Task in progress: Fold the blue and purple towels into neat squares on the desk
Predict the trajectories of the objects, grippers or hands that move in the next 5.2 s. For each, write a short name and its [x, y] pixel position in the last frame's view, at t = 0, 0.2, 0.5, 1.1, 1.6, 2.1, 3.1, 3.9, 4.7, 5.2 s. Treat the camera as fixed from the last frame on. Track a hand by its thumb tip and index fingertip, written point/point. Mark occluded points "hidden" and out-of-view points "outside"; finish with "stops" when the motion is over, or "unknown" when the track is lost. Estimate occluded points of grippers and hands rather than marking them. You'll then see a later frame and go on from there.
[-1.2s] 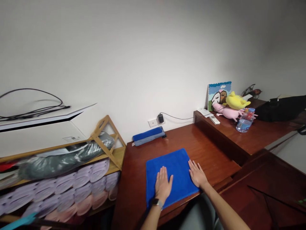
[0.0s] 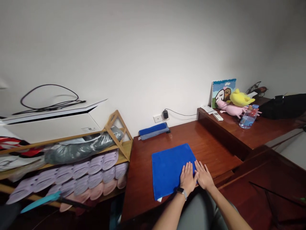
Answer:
left hand: [195, 172]/[191, 163] [171, 179]/[166, 170] [158, 187]/[153, 177] [178, 154]/[176, 148] [162, 156]/[158, 151] [157, 157]/[153, 151] [179, 158]/[176, 152] [159, 156]/[154, 152] [189, 156]/[187, 150] [156, 166]/[151, 160]
right hand: [196, 171]/[194, 162] [195, 170]/[194, 162] [195, 171]/[195, 163] [184, 149]/[184, 144] [185, 151]/[185, 145] [190, 155]/[190, 148] [184, 149]/[185, 143] [186, 150]/[186, 145] [188, 157]/[187, 150] [188, 156]/[188, 150]

